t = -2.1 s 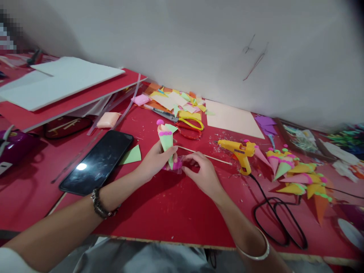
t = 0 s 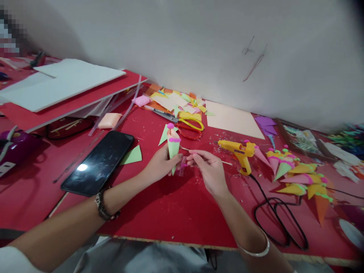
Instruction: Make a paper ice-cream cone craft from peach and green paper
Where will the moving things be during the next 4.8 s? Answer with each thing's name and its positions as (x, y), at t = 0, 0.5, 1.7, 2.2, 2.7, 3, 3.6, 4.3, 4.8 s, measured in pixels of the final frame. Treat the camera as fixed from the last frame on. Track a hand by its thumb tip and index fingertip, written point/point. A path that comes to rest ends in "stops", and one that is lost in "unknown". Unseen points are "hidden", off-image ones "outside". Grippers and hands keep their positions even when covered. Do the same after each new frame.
green and peach paper ice-cream cone: (173, 146) (173, 145) (182, 153) (187, 159) (187, 159) (187, 159) (186, 161) (182, 158) (183, 157)
plastic packet of bright pink clay: (181, 165) (180, 165) (168, 159) stops
left hand: (184, 154)/(179, 157) (184, 152)/(180, 156) (190, 157)/(190, 166) (194, 168)/(193, 178) (193, 166)/(191, 179) (192, 162)/(190, 180) (192, 163)/(189, 179) (190, 160)/(192, 179) (189, 158)/(192, 175)
right hand: (195, 154)/(190, 152) (199, 151)/(190, 152) (199, 152)/(197, 147) (198, 154)/(197, 152) (197, 155)/(194, 149) (194, 156)/(193, 153) (195, 157)/(193, 156) (198, 161)/(189, 145) (198, 159)/(194, 143)

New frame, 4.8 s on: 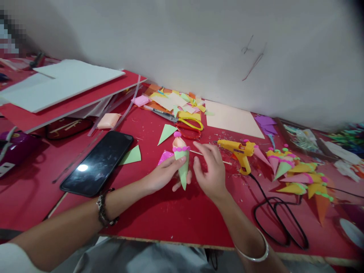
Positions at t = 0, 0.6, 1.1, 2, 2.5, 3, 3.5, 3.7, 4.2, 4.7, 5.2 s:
green and peach paper ice-cream cone: (181, 156) (194, 156) (193, 156) (191, 158) (187, 162) (181, 154) (173, 149) (173, 149) (178, 153) stops
plastic packet of bright pink clay: (166, 158) (166, 158) (166, 158) (166, 158) (166, 158) (173, 160) (178, 162) (179, 162) hidden hidden hidden
black smartphone: (98, 163) (98, 163) (98, 163) (98, 164) (107, 155) stops
left hand: (188, 158)/(191, 174) (137, 165)/(144, 164) (87, 172)/(88, 144) (92, 185)/(86, 147) (157, 179)/(159, 146) (184, 165)/(187, 149) (180, 156)/(179, 155) (181, 156)/(179, 154) (181, 162)/(185, 157) stops
right hand: (197, 158)/(193, 142) (195, 155)/(194, 143) (194, 155)/(195, 142) (191, 156)/(191, 145) (186, 162)/(188, 151) (189, 162)/(189, 150) (190, 167)/(186, 158) (189, 162)/(185, 157) (188, 168)/(179, 163) stops

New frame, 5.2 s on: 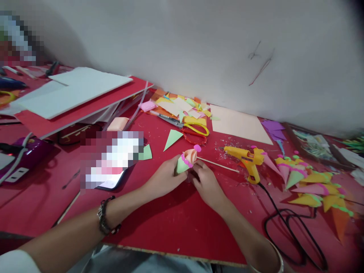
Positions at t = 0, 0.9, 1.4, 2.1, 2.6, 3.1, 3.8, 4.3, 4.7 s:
left hand: (187, 170)/(192, 165) (190, 165)/(189, 163) (191, 167)/(190, 164) (189, 166)/(189, 171) (191, 169)/(190, 177) (193, 170)/(193, 176) (192, 171)/(192, 175) (191, 167)/(192, 170) (196, 176)/(193, 174)
right hand: (193, 175)/(185, 172) (197, 166)/(197, 165) (199, 165)/(198, 160) (198, 165)/(195, 158) (200, 164)/(198, 161) (207, 160)/(200, 157) (201, 163)/(196, 157) (203, 162)/(199, 157) (200, 164)/(198, 159)

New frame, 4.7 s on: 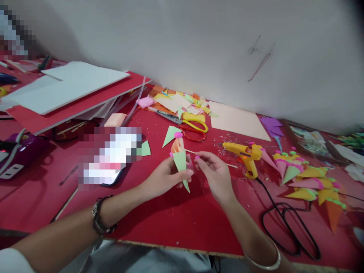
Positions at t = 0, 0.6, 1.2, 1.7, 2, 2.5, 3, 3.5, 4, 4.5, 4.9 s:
green and peach paper ice-cream cone: (179, 158) (185, 162) (186, 165) (186, 165) (186, 166) (188, 166) (188, 167) (172, 147) stops
plastic packet of bright pink clay: (182, 165) (172, 161) (172, 161) (172, 161) (172, 161) (172, 161) (172, 161) (183, 165) (183, 170) stops
left hand: (194, 171)/(192, 169) (196, 177)/(186, 187) (198, 178)/(190, 188) (198, 179)/(188, 191) (198, 180)/(188, 193) (198, 182)/(188, 197) (199, 184)/(189, 197) (183, 152)/(179, 169) stops
right hand: (198, 159)/(196, 154) (202, 158)/(200, 154) (197, 164)/(193, 161) (195, 162)/(198, 154) (194, 163)/(194, 150) (193, 164)/(195, 150) (203, 160)/(198, 149) (194, 164)/(186, 158) (191, 170)/(190, 163) (190, 173)/(186, 168) (190, 174)/(183, 170)

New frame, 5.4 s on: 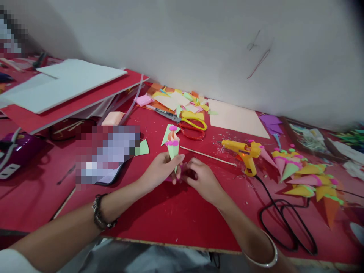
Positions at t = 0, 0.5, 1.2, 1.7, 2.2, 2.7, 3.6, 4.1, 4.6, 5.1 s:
small pink clay ball: hidden hidden (195, 154) (190, 160) (191, 161) hidden hidden hidden (197, 154) (200, 154)
right hand: (183, 176)/(181, 175) (181, 175)/(178, 175) (197, 156)/(195, 152) (192, 160)/(188, 155) (193, 160)/(188, 156) (192, 160)/(191, 160) (201, 154)/(195, 151) (201, 155)/(195, 152) (200, 155)/(196, 147) (202, 154)/(194, 150)

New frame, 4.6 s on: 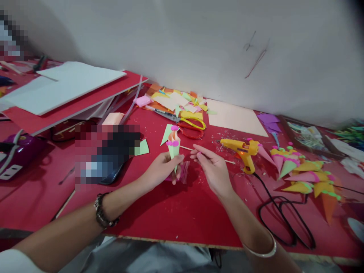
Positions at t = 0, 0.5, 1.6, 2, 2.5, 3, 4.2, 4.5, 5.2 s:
green and peach paper ice-cream cone: (174, 148) (174, 148) (175, 149) (176, 151) (185, 163) (186, 165) (188, 167) (188, 168) (171, 148)
plastic packet of bright pink clay: (183, 172) (183, 173) (183, 173) (185, 174) hidden hidden (178, 165) (178, 165) (181, 178)
small pink clay ball: (196, 152) (198, 152) (194, 155) (198, 151) (192, 158) (192, 159) hidden hidden hidden
left hand: (186, 155)/(181, 170) (185, 156)/(181, 169) (186, 156)/(181, 171) (186, 159)/(185, 172) (196, 172)/(193, 183) (198, 177)/(194, 185) (199, 180)/(193, 191) (200, 182)/(192, 195) (185, 157)/(186, 165)
right hand: (199, 153)/(195, 146) (201, 152)/(193, 149) (198, 154)/(194, 152) (200, 152)/(199, 150) (194, 158)/(193, 157) (193, 159)/(193, 155) (196, 157)/(194, 149) (189, 162)/(193, 147) (199, 155)/(197, 153)

